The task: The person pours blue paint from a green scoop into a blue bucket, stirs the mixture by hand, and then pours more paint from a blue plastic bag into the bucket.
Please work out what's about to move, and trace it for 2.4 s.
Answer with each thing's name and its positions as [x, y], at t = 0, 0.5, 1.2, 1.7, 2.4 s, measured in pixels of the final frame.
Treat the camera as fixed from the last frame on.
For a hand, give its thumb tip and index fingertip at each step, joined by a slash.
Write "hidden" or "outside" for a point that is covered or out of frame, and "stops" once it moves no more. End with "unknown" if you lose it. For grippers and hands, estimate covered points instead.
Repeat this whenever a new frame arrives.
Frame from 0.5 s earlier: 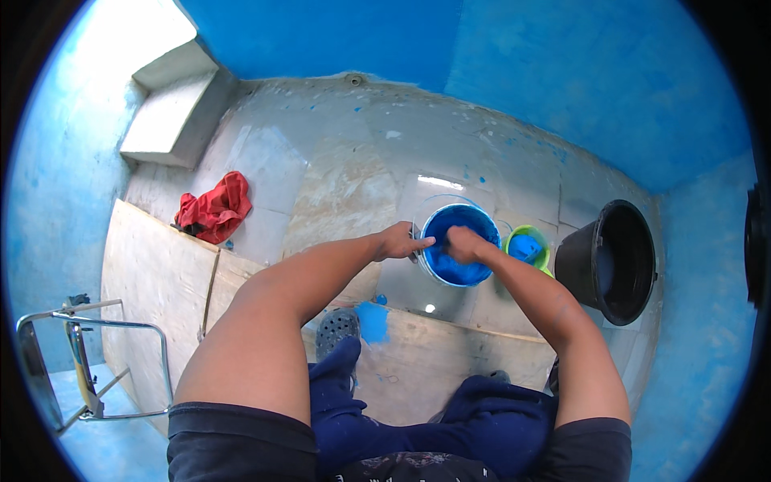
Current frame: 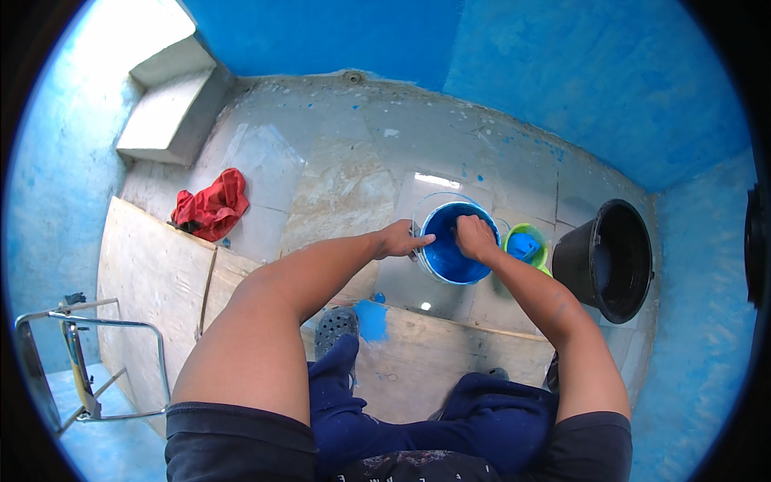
paint-covered stirring stick: [454, 230] [457, 241] [459, 237] [456, 238] [447, 246]
right hand: [460, 239]/[456, 235] [463, 245]/[465, 243] [460, 236]/[461, 234] [464, 245]/[464, 242] [454, 254]/[451, 251]

